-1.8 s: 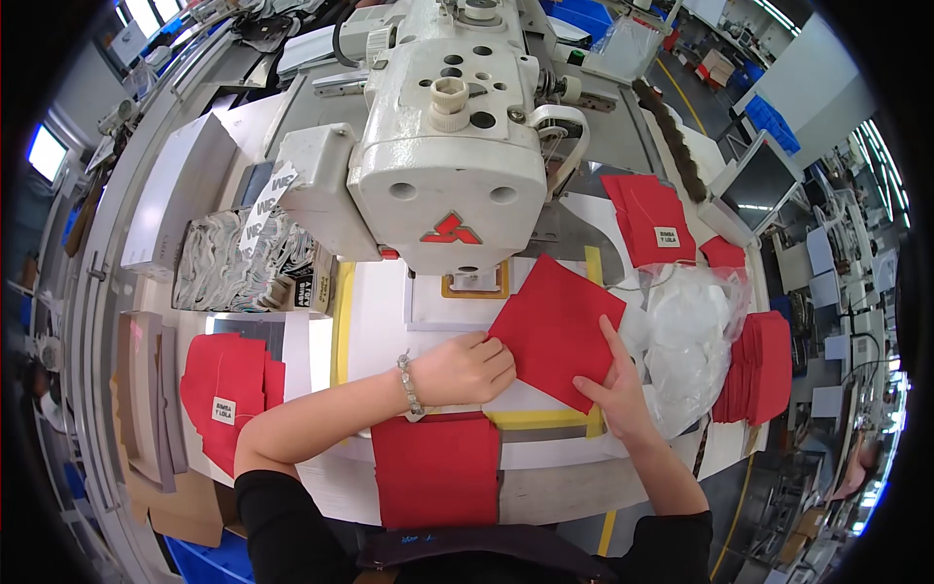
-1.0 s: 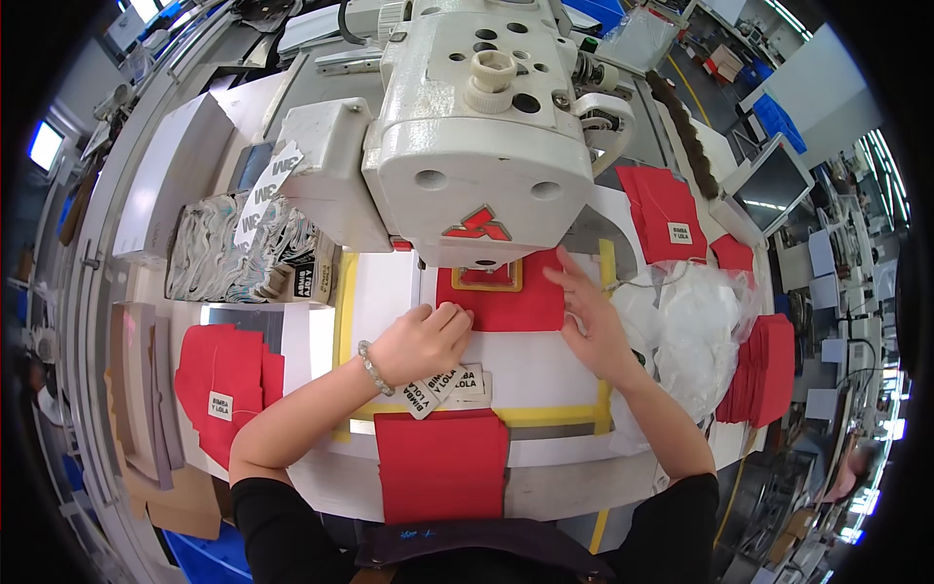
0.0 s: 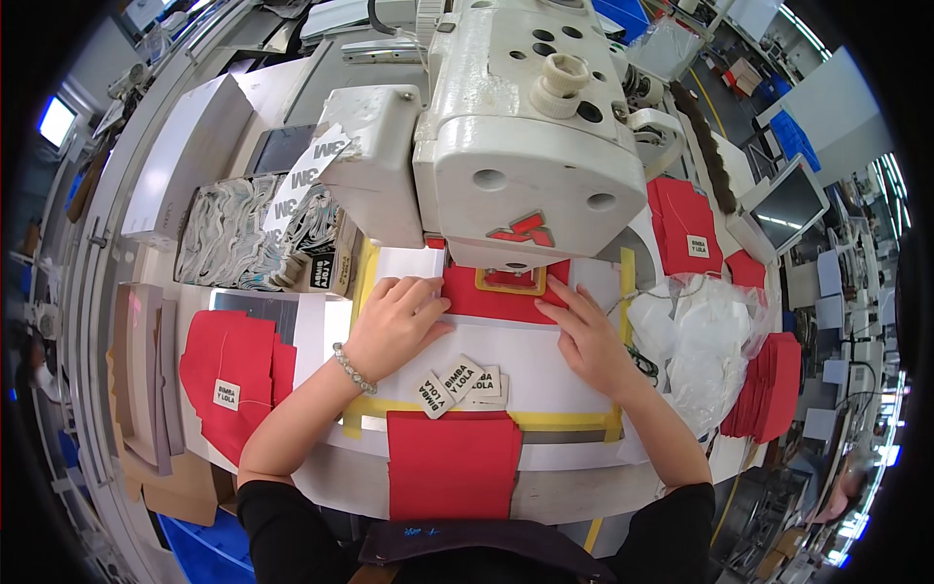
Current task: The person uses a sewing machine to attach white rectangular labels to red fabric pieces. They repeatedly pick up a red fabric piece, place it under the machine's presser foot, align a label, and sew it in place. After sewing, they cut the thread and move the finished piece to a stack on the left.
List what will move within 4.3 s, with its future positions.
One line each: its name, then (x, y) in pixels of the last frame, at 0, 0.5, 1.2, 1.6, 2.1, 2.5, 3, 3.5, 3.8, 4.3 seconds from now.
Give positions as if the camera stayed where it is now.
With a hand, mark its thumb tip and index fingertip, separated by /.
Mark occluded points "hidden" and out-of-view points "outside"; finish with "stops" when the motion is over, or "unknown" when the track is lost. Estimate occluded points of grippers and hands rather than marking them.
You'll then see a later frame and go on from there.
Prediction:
white BIMBA Y LOLA label: (433, 394) (433, 394) (433, 394) (433, 394) (433, 394) (433, 394) (433, 394) (433, 394) (433, 393) (457, 355)
left hand: (445, 329)/(442, 306) (444, 327)/(441, 309) (442, 326)/(443, 307) (441, 326)/(443, 303) (443, 327)/(441, 306) (441, 326)/(450, 302) (440, 325)/(450, 304) (429, 398)/(444, 372) (422, 402)/(428, 381) (468, 370)/(461, 353)
right hand: (565, 333)/(542, 305) (566, 332)/(542, 302) (576, 343)/(561, 319) (570, 340)/(557, 310) (571, 345)/(559, 320) (562, 340)/(557, 306) (564, 327)/(563, 296) (535, 366)/(529, 346) (524, 373)/(516, 356) (490, 385)/(489, 363)

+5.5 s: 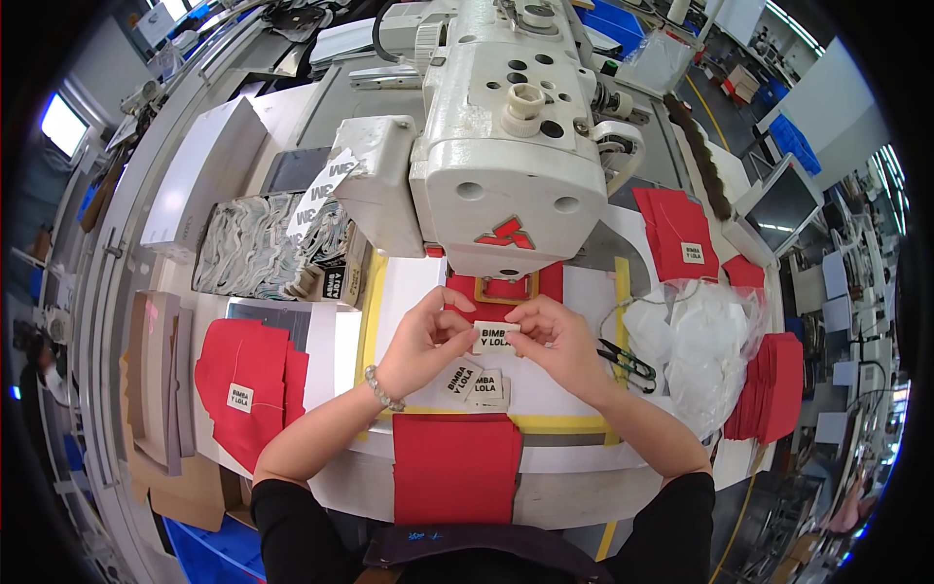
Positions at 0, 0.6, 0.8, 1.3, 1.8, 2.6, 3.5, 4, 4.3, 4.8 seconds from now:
white BIMBA Y LOLA label: (495, 339) (511, 291) stops
left hand: (473, 336)/(469, 311) (473, 348)/(486, 318) (481, 352)/(496, 310) (494, 354)/(496, 296) (494, 358)/(498, 303) (515, 358)/(515, 302) (467, 337)/(462, 308) (460, 332)/(461, 300) stops
right hand: (509, 339)/(512, 323) (525, 289)/(521, 280) (521, 282)/(522, 277) (516, 277)/(521, 272) (516, 279)/(524, 271) (531, 330)/(525, 299) (508, 321)/(500, 293) (519, 325)/(503, 295) stops

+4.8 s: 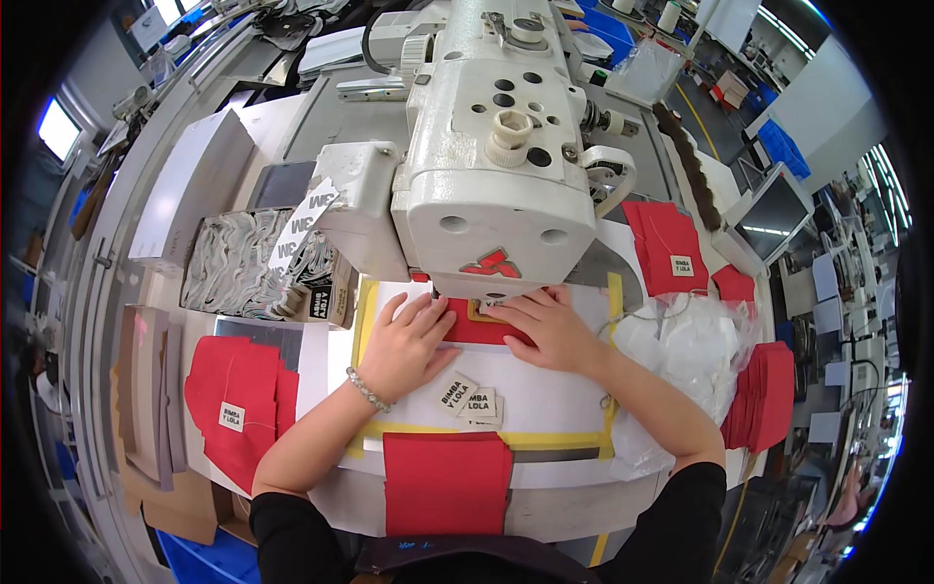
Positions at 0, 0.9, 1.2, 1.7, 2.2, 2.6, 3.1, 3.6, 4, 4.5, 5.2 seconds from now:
red fabric piece: (486, 324) (484, 308) (480, 310) (485, 313) (472, 323) (477, 325) (479, 327) (477, 327) (480, 327) (476, 329) (472, 309)
white BIMBA Y LOLA label: (492, 308) hidden hidden (482, 301) (465, 301) (470, 306) (469, 307) (468, 305) (471, 306) (469, 307) hidden
left hand: (453, 350)/(448, 317) (447, 334)/(445, 300) (447, 335)/(446, 301) (442, 336)/(440, 306) (434, 334)/(440, 313) (447, 336)/(457, 312) (455, 332)/(468, 315) (440, 326)/(451, 310) (454, 326)/(472, 310) (457, 324)/(477, 311) (435, 309)/(432, 299)
right hand: (509, 343)/(493, 312) (507, 322)/(493, 295) (510, 323)/(496, 297) (524, 331)/(508, 305) (509, 354)/(483, 323) (509, 355)/(485, 323) (511, 353)/(495, 323) (509, 353)/(495, 324) (511, 353)/(496, 324) (508, 351)/(494, 326) (511, 324)/(503, 302)

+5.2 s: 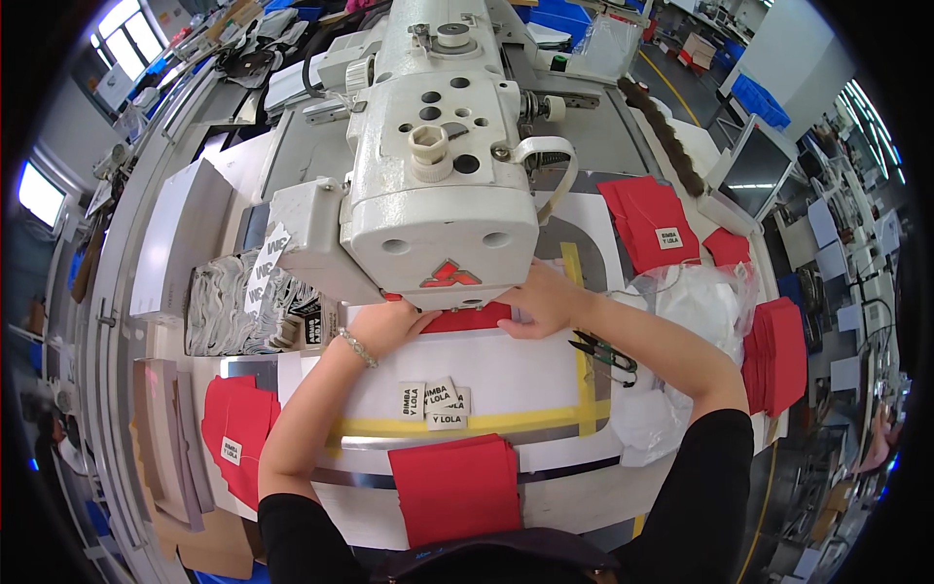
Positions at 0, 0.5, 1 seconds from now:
left hand: (429, 320)/(426, 311) (418, 332)/(420, 319) (429, 350)/(434, 325)
right hand: (503, 324)/(492, 304) (502, 326)/(500, 304) (542, 336)/(532, 320)

